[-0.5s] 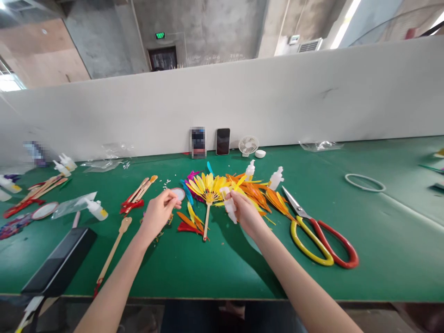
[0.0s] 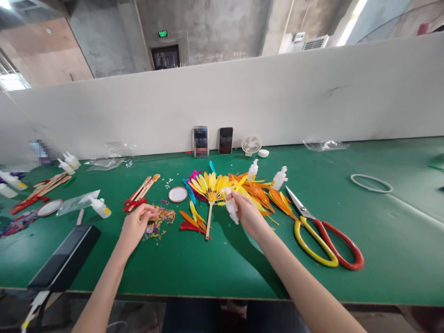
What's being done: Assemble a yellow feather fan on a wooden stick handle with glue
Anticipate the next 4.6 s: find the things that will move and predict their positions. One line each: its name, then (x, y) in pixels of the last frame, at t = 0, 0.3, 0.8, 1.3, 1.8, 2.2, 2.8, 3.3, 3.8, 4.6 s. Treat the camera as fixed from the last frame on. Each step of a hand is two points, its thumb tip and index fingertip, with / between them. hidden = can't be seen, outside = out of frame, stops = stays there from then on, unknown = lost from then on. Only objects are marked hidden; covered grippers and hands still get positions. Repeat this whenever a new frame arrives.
small white glue bottle: (231, 206) (231, 206) (230, 206) (230, 207) (230, 207) (229, 207) (224, 210) (223, 219) (221, 215) (223, 211)
single yellow feather: (241, 183) (240, 183) (240, 183) (240, 184) (240, 184) (239, 182) (238, 188) (227, 195) (203, 192) (191, 188)
left hand: (154, 209)/(154, 211) (155, 210)/(152, 218) (156, 213)/(152, 217) (150, 210)/(152, 217) (150, 212)/(152, 212) (153, 213)/(157, 214) (201, 202)/(198, 210) (217, 194)/(216, 199) (206, 188)/(207, 190) (204, 188)/(198, 197)
right hand: (230, 190)/(229, 199) (231, 190)/(228, 200) (231, 191)/(228, 200) (231, 191)/(229, 200) (230, 191)/(228, 200) (229, 192)/(226, 201) (223, 197)/(220, 206) (209, 208)/(212, 218) (215, 202)/(212, 211) (220, 199)/(216, 204)

